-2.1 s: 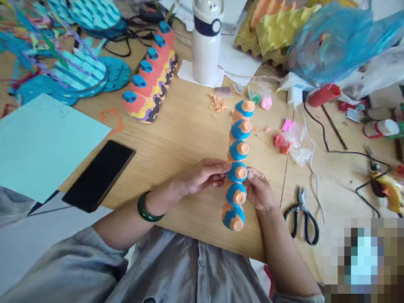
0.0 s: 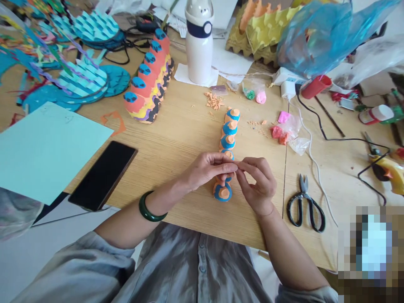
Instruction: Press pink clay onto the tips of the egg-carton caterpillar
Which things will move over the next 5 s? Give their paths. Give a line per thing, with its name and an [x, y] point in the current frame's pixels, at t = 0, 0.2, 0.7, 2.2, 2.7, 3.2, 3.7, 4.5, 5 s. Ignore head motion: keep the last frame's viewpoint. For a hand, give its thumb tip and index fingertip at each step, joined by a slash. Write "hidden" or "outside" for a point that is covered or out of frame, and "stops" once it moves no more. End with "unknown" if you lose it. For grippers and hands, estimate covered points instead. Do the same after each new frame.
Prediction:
orange and blue egg-carton caterpillar: [227, 150] [227, 150] [227, 150] [233, 164] [240, 177] [241, 180] [237, 184] [227, 187] [247, 189]
small bit of blue clay: [235, 161] [235, 160] [234, 159] [265, 146] [260, 152] [260, 145] hidden hidden hidden
left hand: [241, 167]/[237, 170] [241, 165]/[237, 170] [237, 156]/[232, 164] [242, 150]/[229, 156] [242, 137]/[238, 140] [244, 137]/[236, 142] [240, 136]/[234, 145] [238, 133]/[230, 144] [243, 137]/[233, 149]
right hand: [237, 168]/[232, 164] [235, 169]/[231, 164] [240, 161]/[237, 164] [260, 148]/[260, 147] [252, 152]/[255, 154] [260, 155]/[257, 144] [234, 155]/[234, 131] [252, 144]/[249, 134] [249, 144]/[240, 150]

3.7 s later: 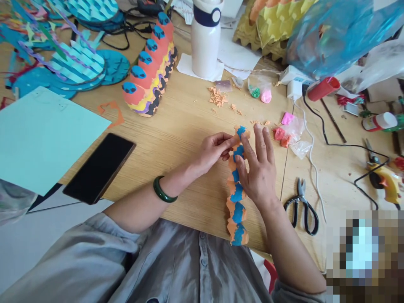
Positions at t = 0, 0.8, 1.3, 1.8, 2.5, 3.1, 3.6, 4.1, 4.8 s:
orange and blue egg-carton caterpillar: [237, 185] [226, 188] [246, 191] [249, 194] [246, 195] [244, 206] [235, 212] [247, 213] [227, 199]
left hand: [243, 137]/[235, 146] [241, 134]/[232, 144] [246, 139]/[235, 149] [251, 151]/[238, 155] [246, 145]/[234, 158] [252, 154]/[236, 159] [245, 152]/[234, 157] [247, 153]/[239, 153] [249, 156]/[233, 155]
right hand: [235, 156]/[237, 131] [255, 146]/[252, 135] [251, 145]/[241, 150] [252, 144]/[242, 153] [249, 148]/[244, 153] [253, 151]/[251, 157] [254, 150]/[251, 161] [254, 148]/[253, 156] [250, 154]/[250, 159]

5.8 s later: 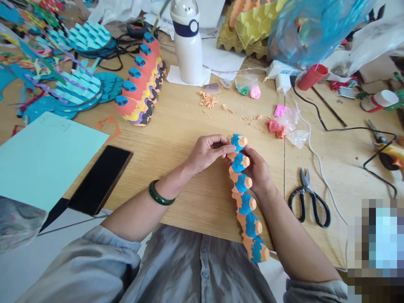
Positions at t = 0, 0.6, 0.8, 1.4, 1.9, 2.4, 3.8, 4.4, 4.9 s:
orange and blue egg-carton caterpillar: [244, 194] [246, 197] [244, 197] [242, 203] [240, 193] [242, 195] [242, 195] [239, 191] [237, 190]
small bit of blue clay: hidden hidden hidden hidden hidden hidden [234, 144] [244, 142] [243, 140]
left hand: [243, 148]/[228, 152] [242, 147]/[230, 157] [240, 140]/[230, 157] [236, 137]/[234, 150] [227, 132]/[221, 144] [231, 141]/[236, 122] [239, 145]/[234, 149] [231, 148]/[222, 144] [233, 141]/[227, 144]
right hand: [243, 140]/[232, 149] [252, 141]/[240, 150] [252, 143]/[239, 153] [245, 149]/[239, 161] [238, 148]/[234, 141] [245, 151]/[243, 138] [244, 146]/[244, 150] [242, 146]/[243, 144] [252, 150]/[240, 141]

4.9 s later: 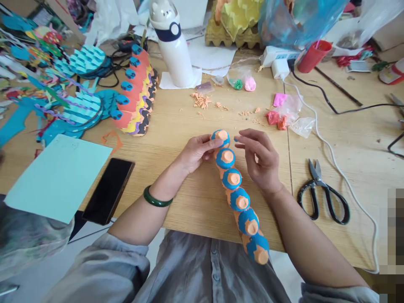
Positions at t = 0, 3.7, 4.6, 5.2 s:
orange and blue egg-carton caterpillar: [236, 191] [203, 191] [204, 183] [204, 183]
small bit of blue clay: [237, 138] hidden [217, 138] [234, 135]
left hand: [226, 140]/[223, 144] [219, 127]/[218, 138] [185, 115]/[228, 115] [202, 125]/[241, 129]
right hand: [248, 147]/[233, 140] [227, 143]/[224, 152] [239, 141]/[234, 133] [225, 144]/[224, 149]

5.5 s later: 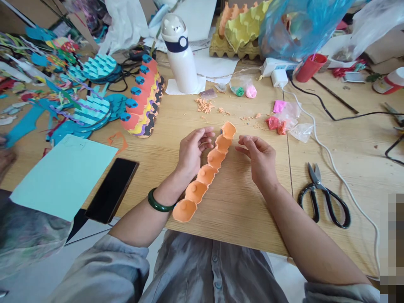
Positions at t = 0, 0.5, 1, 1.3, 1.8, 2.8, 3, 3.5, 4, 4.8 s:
orange and blue egg-carton caterpillar: [208, 173] [217, 171] [224, 177] [210, 173] [215, 175] [214, 173] [215, 174] [217, 173] [215, 175] [216, 179]
small bit of blue clay: [242, 137] [244, 139] [245, 141] [246, 142] [252, 138] [270, 127] [269, 128] [264, 130] hidden hidden
left hand: [206, 126]/[212, 130] [221, 141]/[222, 131] [233, 144]/[236, 139] [227, 142]/[232, 133] [241, 156]/[239, 128] [239, 158]/[239, 127] [238, 157]/[239, 127] [243, 157]/[242, 128] [239, 152]/[233, 126] [241, 161]/[238, 134]
right hand: [243, 135]/[240, 141] [233, 142]/[232, 148] [235, 140]/[234, 146] [248, 132]/[245, 136] [270, 121]/[260, 126] [271, 126]/[270, 123] [268, 128]/[271, 125] [263, 136]/[264, 128] [267, 133]/[268, 116] [261, 129]/[251, 136]

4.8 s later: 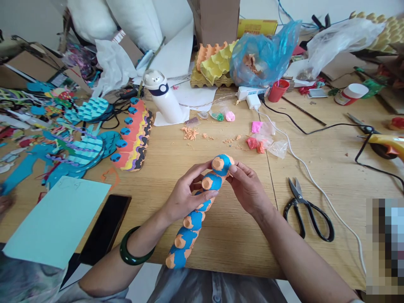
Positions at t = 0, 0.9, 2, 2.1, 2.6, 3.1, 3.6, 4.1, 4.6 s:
orange and blue egg-carton caterpillar: [198, 210] [193, 215] [184, 219] [185, 219] [184, 220] [183, 222] [188, 220] [189, 222] [188, 224]
left hand: [218, 191]/[216, 163] [213, 200]/[215, 171] [207, 202]/[209, 173] [207, 203]/[209, 173] [207, 202]/[208, 174] [206, 199]/[206, 173] [208, 198]/[206, 171] [210, 202]/[209, 173] [209, 201]/[208, 174]
right hand: [228, 165]/[224, 167] [231, 158]/[225, 176] [222, 168]/[218, 177] [223, 167]/[216, 176] [220, 174]/[216, 178] [216, 176]/[211, 176] [217, 173]/[212, 175] [223, 167]/[219, 175] [218, 174]/[215, 177]

